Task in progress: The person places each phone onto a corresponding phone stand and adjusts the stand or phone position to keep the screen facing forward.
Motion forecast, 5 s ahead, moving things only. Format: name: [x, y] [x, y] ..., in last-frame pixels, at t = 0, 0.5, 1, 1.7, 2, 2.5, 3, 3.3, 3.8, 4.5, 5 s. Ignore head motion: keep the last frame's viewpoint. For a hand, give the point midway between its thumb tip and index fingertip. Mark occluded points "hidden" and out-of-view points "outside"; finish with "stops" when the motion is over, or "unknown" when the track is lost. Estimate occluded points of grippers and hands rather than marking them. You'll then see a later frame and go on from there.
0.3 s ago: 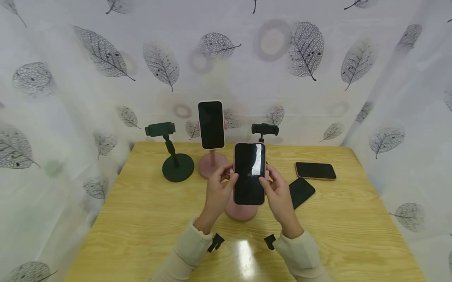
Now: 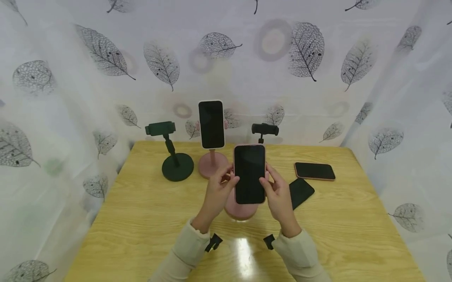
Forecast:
phone in pink case: [249, 174] [248, 174] [248, 174] [263, 176] [272, 181] [276, 181] [279, 178] [269, 170] [266, 135] [259, 124] [259, 124]
pink phone stand: [241, 208] [240, 208] [241, 208] [245, 205] [251, 207] [254, 207] [255, 205] [248, 195] [253, 166] [250, 155] [250, 155]
black phone stand: [261, 139] [261, 139] [261, 139] [261, 139] [258, 149] [244, 159] [222, 183] [217, 188] [223, 187] [235, 183] [244, 183]
left hand: [238, 171] [233, 171] [238, 189] [244, 165] [259, 150] [247, 158] [227, 179] [223, 185] [228, 184] [238, 182] [247, 181]

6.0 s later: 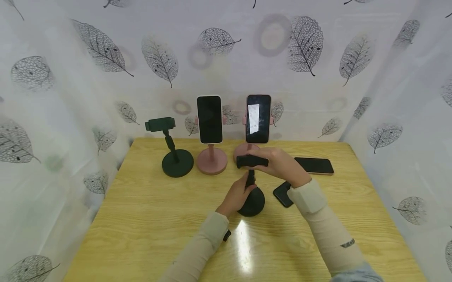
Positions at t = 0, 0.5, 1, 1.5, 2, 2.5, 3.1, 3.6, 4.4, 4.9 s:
black phone: [284, 194] [284, 194] [293, 190] [289, 193] [289, 201] [290, 200] [307, 193] [313, 196] [314, 201] [301, 199]
right hand: [251, 162] [256, 165] [303, 169] [295, 176] [279, 188] [286, 192] [307, 187] [308, 191] [306, 201] [298, 195]

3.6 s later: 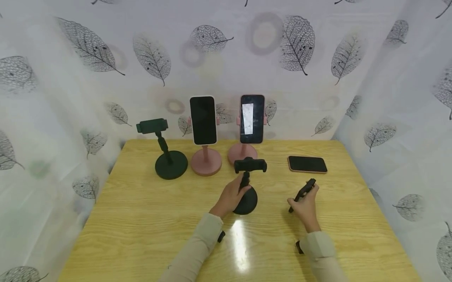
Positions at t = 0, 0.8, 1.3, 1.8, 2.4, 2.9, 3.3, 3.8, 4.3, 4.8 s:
black phone stand: [245, 182] [246, 182] [245, 182] [245, 182] [245, 198] [244, 199] [242, 195] stops
black phone: [303, 193] [304, 198] [291, 196] [269, 176] [253, 166] [254, 165] [254, 164] [252, 164] stops
left hand: [250, 183] [250, 182] [250, 183] [250, 182] [245, 179] [244, 179] [237, 163] stops
right hand: [298, 188] [296, 197] [288, 192] [265, 171] [249, 163] stops

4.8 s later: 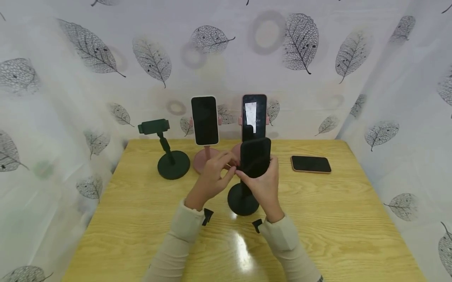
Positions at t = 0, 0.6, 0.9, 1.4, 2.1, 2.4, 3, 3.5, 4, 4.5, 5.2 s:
black phone stand: [244, 195] [246, 197] [246, 196] [246, 196] [244, 198] [243, 199] [244, 202] [245, 203] [247, 203] [253, 205] [278, 179]
black phone: [255, 162] [255, 163] [256, 162] [256, 162] [252, 165] [252, 165] [253, 168] [253, 168] [258, 171] [268, 174] [300, 144]
dark green phone stand: [166, 147] [166, 147] [166, 147] [166, 147] [166, 147] [166, 147] [166, 147] [166, 147] [166, 147] [164, 151] [176, 188]
left hand: [238, 167] [238, 169] [238, 170] [235, 164] [243, 166] [242, 164] [241, 165] [245, 194] [181, 165] [168, 143] [178, 176]
right hand: [250, 163] [250, 165] [251, 164] [252, 163] [255, 161] [255, 161] [257, 164] [251, 184] [255, 195] [262, 196] [285, 169]

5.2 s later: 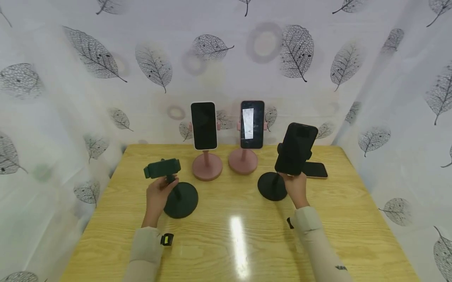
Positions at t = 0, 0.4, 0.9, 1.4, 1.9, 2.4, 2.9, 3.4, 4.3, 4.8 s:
black phone stand: [275, 183] [275, 165] [278, 157] [279, 153] stops
black phone: [296, 149] [294, 132] [296, 124] stops
dark green phone stand: [174, 188] [177, 193] [189, 194] [218, 199] [226, 201] [228, 199] [234, 192] [236, 189] stops
phone in salmon-pink case: [312, 170] [312, 170] [312, 170] [308, 168] [308, 172] [312, 186] [318, 206] [318, 208] [317, 209] [318, 195]
left hand: [176, 178] [180, 184] [193, 186] [222, 192] [232, 194] [235, 192] [240, 185] [240, 171] [247, 171] [246, 169]
right hand: [281, 172] [279, 153] [283, 147] [293, 161] [300, 171] [309, 183] [315, 202] [315, 204] [315, 205] [317, 189]

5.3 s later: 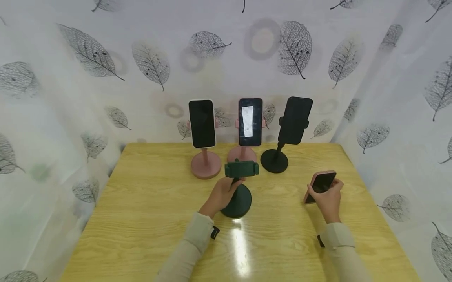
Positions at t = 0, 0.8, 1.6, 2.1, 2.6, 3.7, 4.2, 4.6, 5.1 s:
phone in salmon-pink case: [320, 186] [307, 191] [303, 195] [304, 194] [303, 191] [309, 185] [316, 185] [301, 180] [257, 176]
right hand: [321, 182] [304, 186] [305, 186] [305, 184] [303, 190] [309, 186] [310, 184] [296, 175] [250, 171]

